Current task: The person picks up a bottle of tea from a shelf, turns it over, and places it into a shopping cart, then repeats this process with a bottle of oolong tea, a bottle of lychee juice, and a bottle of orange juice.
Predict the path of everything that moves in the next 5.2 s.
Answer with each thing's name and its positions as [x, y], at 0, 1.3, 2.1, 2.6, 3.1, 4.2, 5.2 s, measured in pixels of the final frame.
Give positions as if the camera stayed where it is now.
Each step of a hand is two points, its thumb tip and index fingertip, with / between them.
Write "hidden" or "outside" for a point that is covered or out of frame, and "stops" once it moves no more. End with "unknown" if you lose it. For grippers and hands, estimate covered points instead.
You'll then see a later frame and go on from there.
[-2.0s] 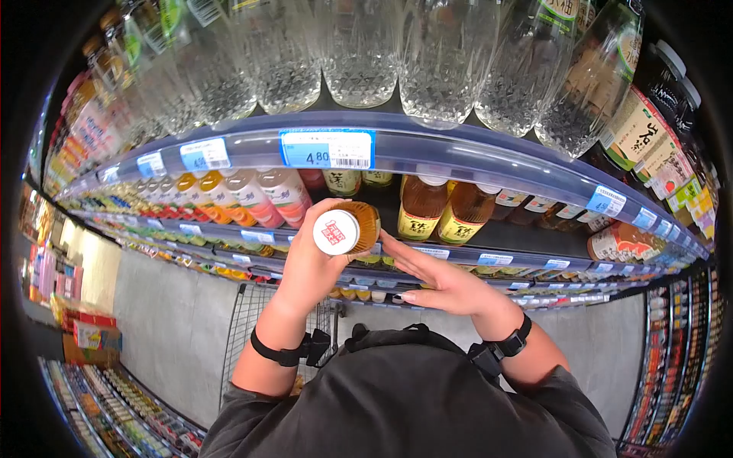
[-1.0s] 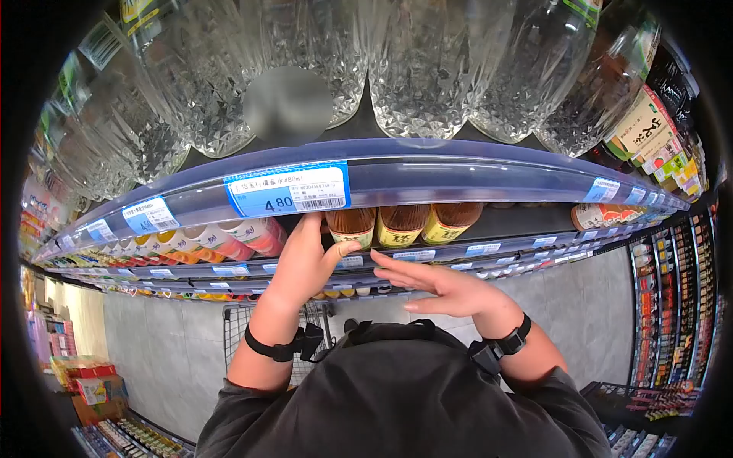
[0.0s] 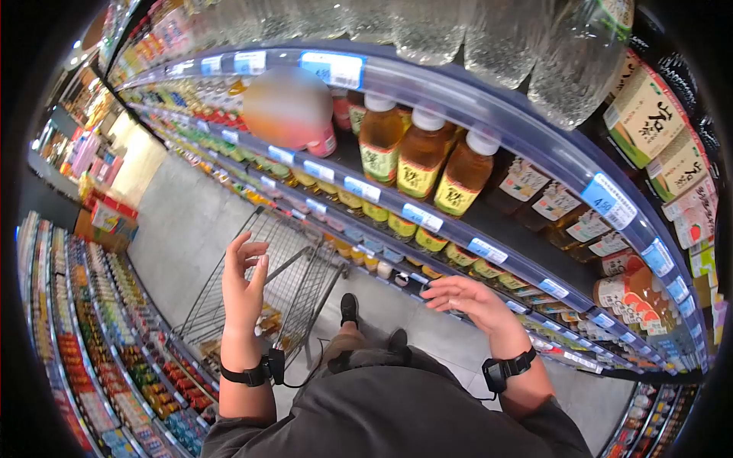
green-label tea bottle: hidden [284, 343] [284, 343] [284, 343] [283, 336] [259, 340] [184, 402]
left hand: [265, 259]/[251, 234] [167, 411]/[159, 403] [169, 402]/[162, 394] [227, 345]/[227, 340] [280, 341]/[277, 342] [245, 345]/[248, 336] [160, 400]/[157, 386]
right hand: [452, 301]/[433, 284] [222, 390]/[219, 381] [203, 348]/[204, 349] [243, 319]/[244, 323] [290, 347]/[292, 348] [264, 324]/[267, 331] [203, 411]/[205, 402]

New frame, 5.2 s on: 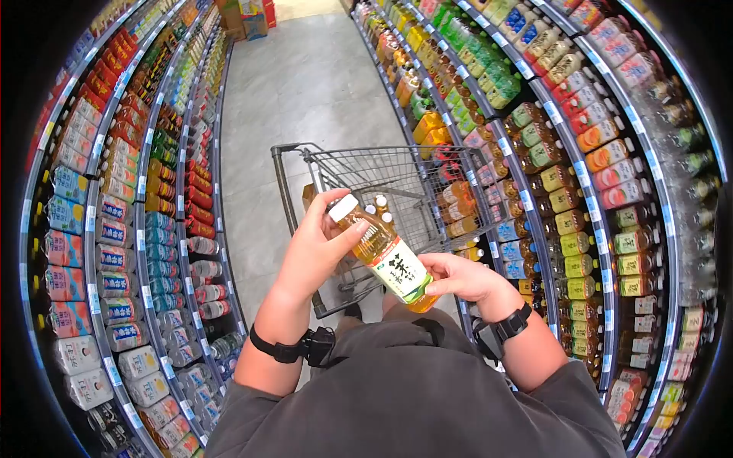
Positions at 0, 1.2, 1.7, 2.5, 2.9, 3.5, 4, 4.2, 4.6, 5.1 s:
green-label tea bottle: [387, 256] [603, 299] [616, 291] [630, 226] [629, 217] [627, 221] stops
left hand: [364, 224]/[353, 196] [605, 320]/[612, 286] [617, 311]/[623, 278] [624, 245]/[630, 215] [625, 234]/[628, 205] [623, 235]/[628, 208] [622, 232]/[629, 209] [623, 231]/[630, 208] [621, 231]/[631, 207] [605, 241]/[618, 216]
right hand: [421, 290]/[402, 274] [586, 334]/[586, 313] [601, 323]/[603, 301] [621, 275]/[626, 249] [620, 261]/[625, 238] [621, 261]/[626, 238] [626, 272]/[627, 245] [624, 284]/[626, 257] [631, 309]/[628, 286] [617, 345]/[614, 323]

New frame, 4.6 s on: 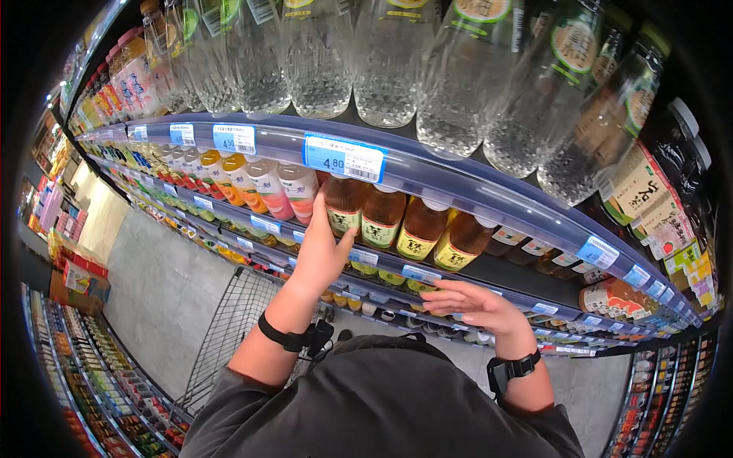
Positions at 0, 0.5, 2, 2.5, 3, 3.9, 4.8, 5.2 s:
left hand: [351, 229]/[327, 186] [337, 282]/[311, 242] outside outside [192, 448]/[187, 442] [258, 380]/[258, 378] [262, 382]/[257, 380] [238, 401]/[236, 397]
right hand: [462, 323]/[434, 283] [496, 359]/[472, 329] outside/[244, 457] [236, 451]/[236, 446] [233, 386]/[234, 389] [263, 370]/[267, 371] [262, 373]/[266, 373] [256, 371]/[259, 376]

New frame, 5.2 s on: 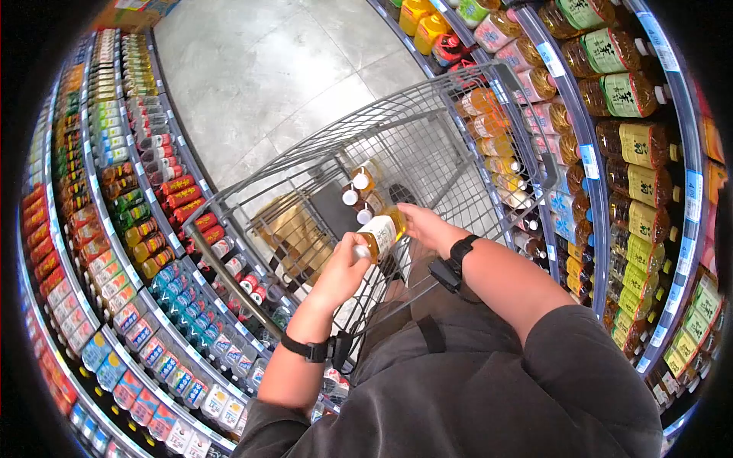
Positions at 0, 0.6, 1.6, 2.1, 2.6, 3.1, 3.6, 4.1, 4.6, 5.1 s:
square white-label jasmine tea bottle: [381, 232] [319, 339] outside [579, 437] [592, 434] [609, 431] [636, 419] [641, 411] [642, 407] [642, 405]
left hand: [367, 258]/[361, 245] [280, 362]/[275, 337] outside/[479, 453] [571, 446]/[578, 428] [585, 440]/[599, 423] [598, 441]/[617, 428] [628, 418]/[645, 414] [634, 411]/[651, 403] [634, 405]/[644, 396] [636, 402]/[645, 394]
right hand: [399, 204]/[389, 207] [362, 292]/[350, 299] outside/[494, 455] [568, 443]/[572, 427] [578, 443]/[584, 427] [592, 434]/[606, 422] [617, 429]/[635, 420] [620, 423]/[637, 414] stops

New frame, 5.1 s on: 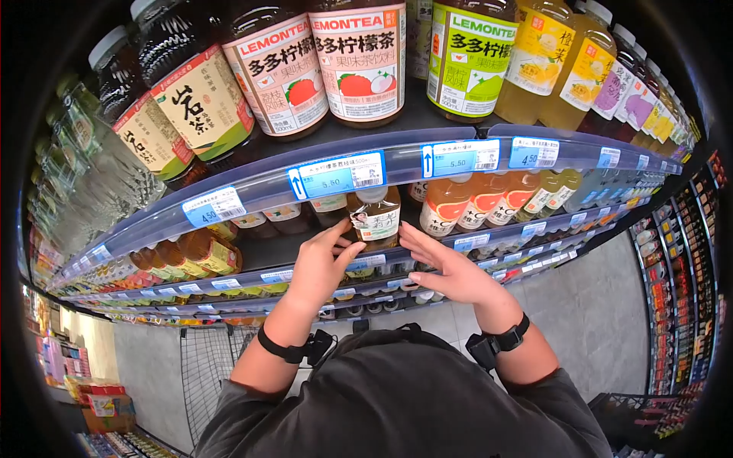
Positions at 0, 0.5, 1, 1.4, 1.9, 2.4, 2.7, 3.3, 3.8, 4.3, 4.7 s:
left hand: [360, 246]/[350, 224] [265, 330]/[265, 324] [230, 411]/[233, 407] outside outside outside outside [201, 445]/[198, 443] [229, 412]/[226, 413] [230, 407]/[226, 408] [221, 408]/[220, 406]
right hand: [413, 279]/[404, 223] [435, 320]/[416, 304] [385, 363]/[366, 355] [296, 413]/[284, 405] outside outside outside [206, 412]/[212, 414] [225, 406]/[232, 404] [223, 408]/[231, 405] [224, 403]/[234, 397]

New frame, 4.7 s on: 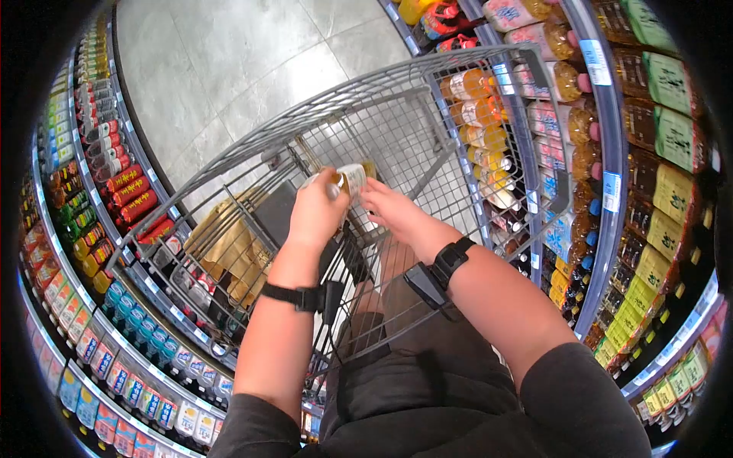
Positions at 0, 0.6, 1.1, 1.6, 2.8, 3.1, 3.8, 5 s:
square white-label jasmine tea bottle: [346, 181] [345, 398] outside outside [580, 438] [605, 431] [625, 415] [623, 410]
left hand: [342, 193]/[331, 172] [297, 443]/[289, 422] outside outside [568, 453]/[585, 441] [593, 447]/[612, 434] [617, 427]/[634, 415] [616, 420]/[635, 409]
right hand: [358, 193]/[366, 180] [391, 395]/[369, 364] outside outside [561, 451]/[575, 438] [584, 447]/[603, 431] [598, 441]/[618, 432] [587, 445]/[604, 437]

